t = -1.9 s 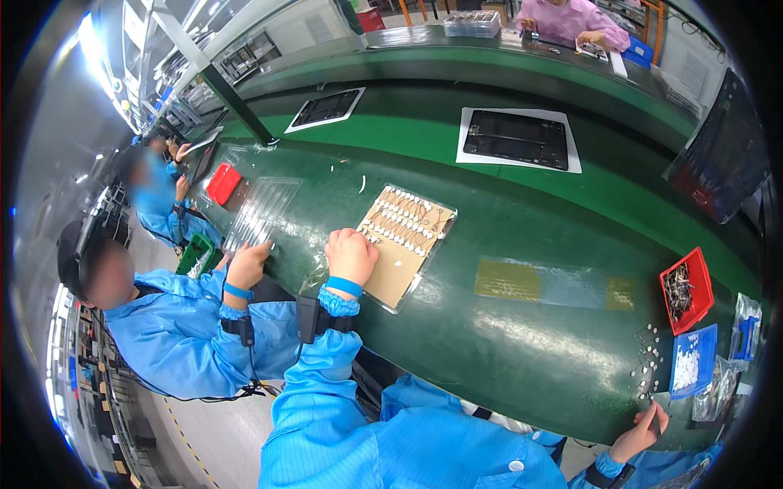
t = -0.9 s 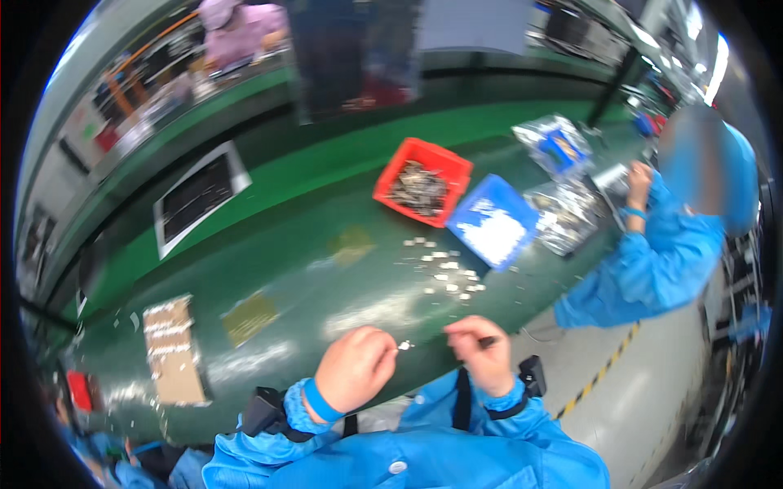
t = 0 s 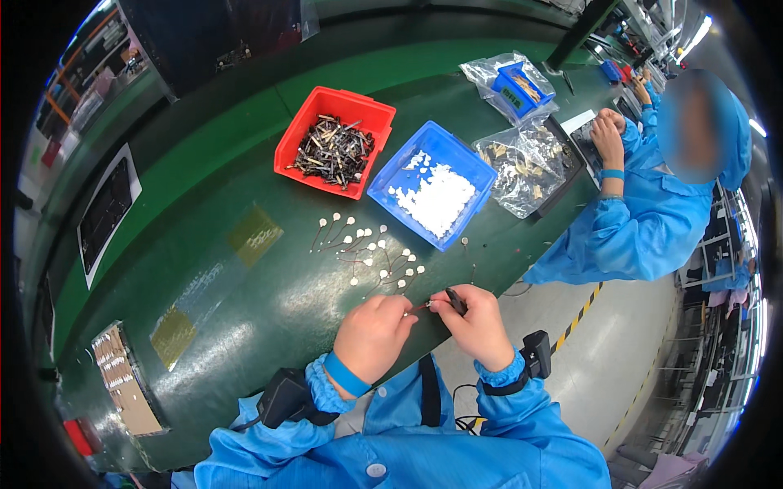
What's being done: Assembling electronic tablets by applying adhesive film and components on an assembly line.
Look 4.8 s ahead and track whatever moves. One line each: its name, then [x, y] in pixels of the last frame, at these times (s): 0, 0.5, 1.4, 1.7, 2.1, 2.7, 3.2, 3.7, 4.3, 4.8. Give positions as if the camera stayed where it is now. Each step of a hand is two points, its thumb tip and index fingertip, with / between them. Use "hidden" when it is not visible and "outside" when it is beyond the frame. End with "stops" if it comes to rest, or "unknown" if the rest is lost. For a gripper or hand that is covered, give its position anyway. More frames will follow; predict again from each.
black tweezers: [455, 301] [447, 279] [443, 282] [442, 288] [431, 291] [471, 231] [411, 353] [472, 272] [456, 290] [458, 281]
small coin motor with wires: [426, 303] [411, 300] [426, 282] hidden hidden hidden [414, 299] hidden hidden hidden
left hand: [411, 320]/[407, 310] [412, 335]/[412, 321] [419, 334]/[425, 301] [420, 332]/[424, 303] [416, 330]/[420, 304] [396, 321]/[413, 301] [342, 285]/[355, 272] [407, 330]/[418, 321] [424, 337]/[424, 324] [424, 338]/[424, 324]
right hand: [436, 301]/[439, 301] [442, 287]/[446, 279] [435, 285]/[443, 279] [434, 288]/[440, 282] [429, 291]/[433, 283] [466, 228]/[466, 215] [412, 342]/[405, 333] [450, 282]/[448, 278] [446, 291]/[450, 285] [455, 285]/[457, 278]

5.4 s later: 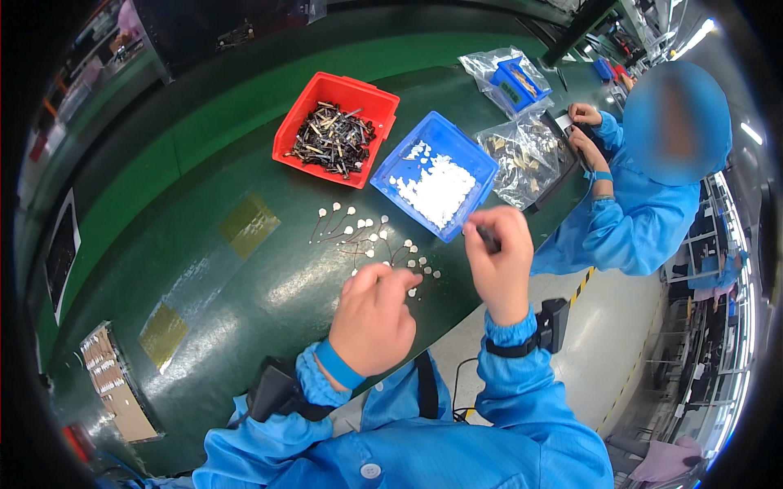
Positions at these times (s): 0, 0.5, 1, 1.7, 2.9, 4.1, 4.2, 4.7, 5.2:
black tweezers: [487, 237] [492, 264] [488, 219] [449, 297] [435, 313] [485, 172] [466, 190] [351, 293] [352, 290]
left hand: [396, 312]/[414, 283] [391, 299]/[422, 264] [395, 297]/[421, 270] [394, 296]/[422, 264] [411, 295]/[427, 270] [368, 463]/[394, 482] unknown
right hand: [471, 238]/[475, 221] [475, 260]/[476, 252] [473, 218]/[477, 211] [436, 298]/[438, 286] [424, 304]/[428, 300] [473, 176]/[475, 161] [445, 189]/[441, 176] [334, 290]/[327, 286] [336, 284]/[331, 283]

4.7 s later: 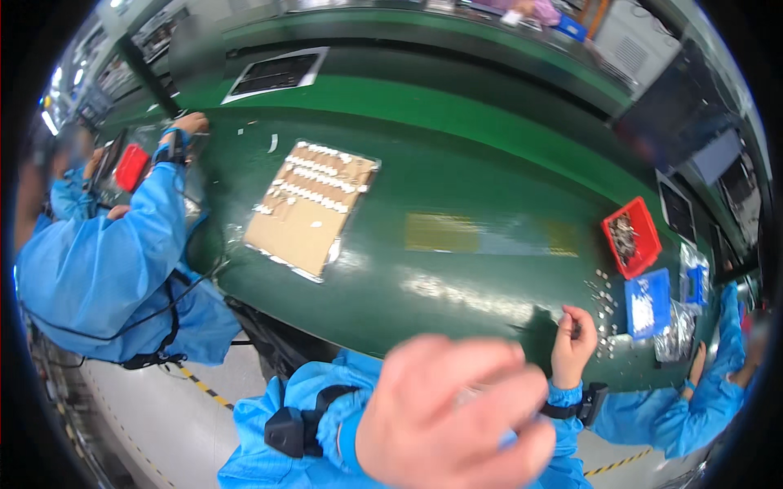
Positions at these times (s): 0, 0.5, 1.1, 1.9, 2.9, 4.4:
black tweezers: [575, 328] [572, 326] [571, 329] [571, 347] [612, 380] [596, 370]
small coin motor with wires: hidden hidden hidden [444, 285] [591, 369] [594, 376]
left hand: [524, 435]/[533, 422] [282, 221]/[271, 217] [278, 215]/[277, 218] [417, 286]/[420, 287] [578, 369]/[582, 366] [581, 386]/[587, 379]
right hand: [567, 318]/[565, 312] [566, 316]/[564, 313] [565, 317]/[562, 314] [543, 329]/[549, 317] [607, 377]/[609, 375] [593, 375]/[603, 369]

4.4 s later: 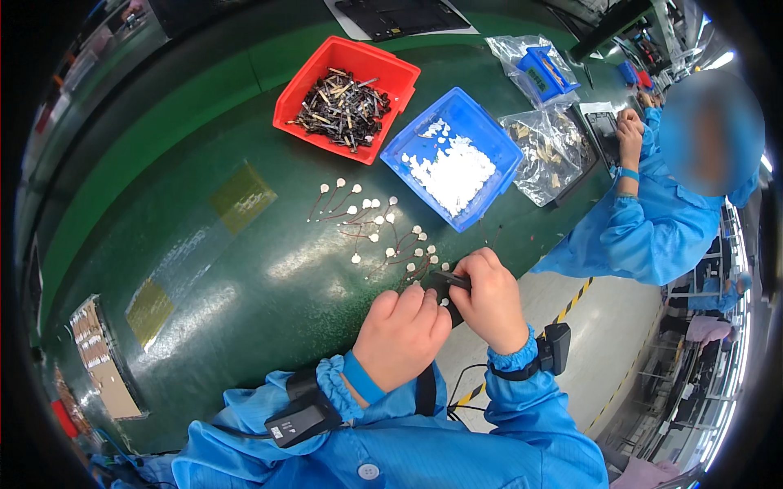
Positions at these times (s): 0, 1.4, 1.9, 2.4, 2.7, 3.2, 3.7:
black tweezers: [453, 280] [452, 320] [432, 332] [433, 247] [422, 235] [475, 185] [490, 362]
small coin motor with wires: [444, 302] [433, 312] [413, 278] [407, 230] [403, 226] [376, 240] [270, 198]
left hand: [433, 327]/[434, 314] [417, 331]/[425, 316] [402, 283]/[400, 279] [398, 246]/[403, 233] [384, 241]/[389, 229] [356, 245]/[364, 237] [251, 208]/[259, 192]
right hand: [455, 286]/[461, 273] [445, 311]/[447, 300] [419, 298]/[428, 294] [408, 243]/[417, 229] [408, 235]/[417, 221] [471, 195]/[471, 172] [414, 322]/[420, 317]

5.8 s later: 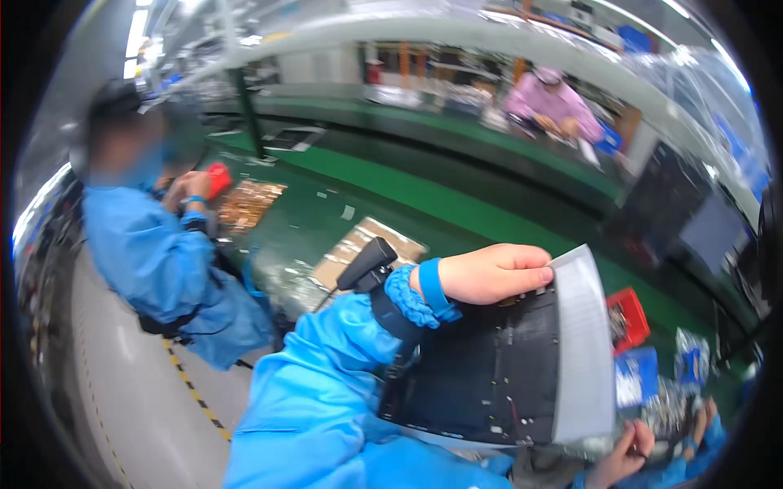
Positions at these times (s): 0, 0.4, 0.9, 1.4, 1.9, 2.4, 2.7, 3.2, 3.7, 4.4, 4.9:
black tweezers: [636, 452] [555, 433] [513, 431] [508, 431] [620, 315] [633, 312] [572, 357] [561, 357] [570, 335] [520, 326] [520, 325]
black tablet housing with white foam sheet: [487, 361] [484, 401] [485, 407] [488, 404] [501, 392] [493, 392] [494, 394] [494, 395] [481, 388] stops
left hand: [550, 280]/[552, 290] [550, 356]/[537, 355] [548, 356]/[536, 354] [548, 361]/[538, 357] [522, 356]/[530, 349] [503, 354]/[511, 350] [504, 354]/[512, 350] [505, 354]/[514, 349] [482, 344]/[488, 331] [470, 355]/[479, 331] [470, 356]/[479, 331]
right hand: [631, 428]/[637, 425] [542, 427]/[546, 423] [504, 433]/[512, 430] [506, 430]/[515, 431] [615, 321]/[620, 322] [622, 320]/[625, 321] [564, 363]/[568, 365] [553, 369]/[559, 372] [559, 327]/[557, 332] [497, 324]/[506, 322] [498, 323]/[507, 323]

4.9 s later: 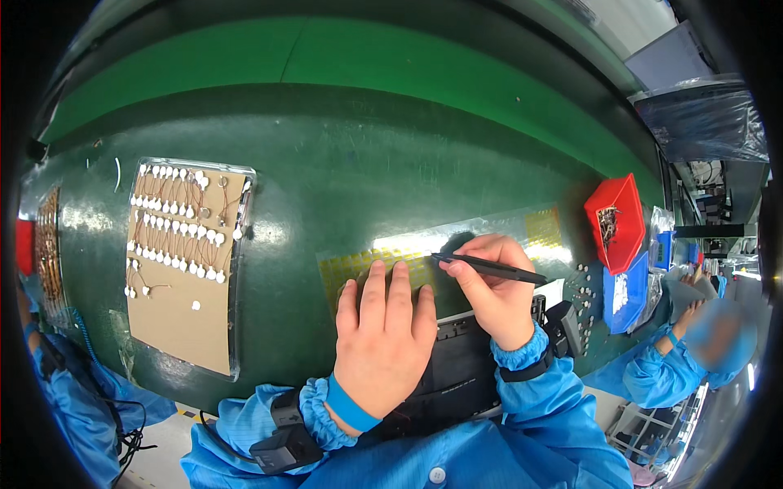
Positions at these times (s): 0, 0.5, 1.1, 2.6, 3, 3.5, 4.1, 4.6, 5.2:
black tweezers: [492, 267] [494, 268] [503, 267] [536, 314] [542, 317] [546, 323] [540, 311] [548, 312] [547, 353]
black tablet housing with white foam sheet: [447, 369] [447, 369] [447, 369] [460, 365] [462, 364] [458, 363] [459, 355] [474, 355] [396, 38]
left hand: [419, 330]/[423, 291] [420, 330]/[424, 290] [417, 327]/[422, 289] [459, 329]/[482, 318] [450, 327]/[471, 306] [442, 323]/[448, 307] [437, 309]/[434, 306] [450, 311]/[453, 298] outside
right hand: [451, 266]/[467, 261] [453, 267]/[467, 263] [466, 266]/[481, 263] [508, 314]/[517, 310] [501, 316]/[513, 315] [506, 315]/[518, 314] [535, 322]/[545, 318] [545, 322]/[551, 315] [533, 339]/[544, 339]

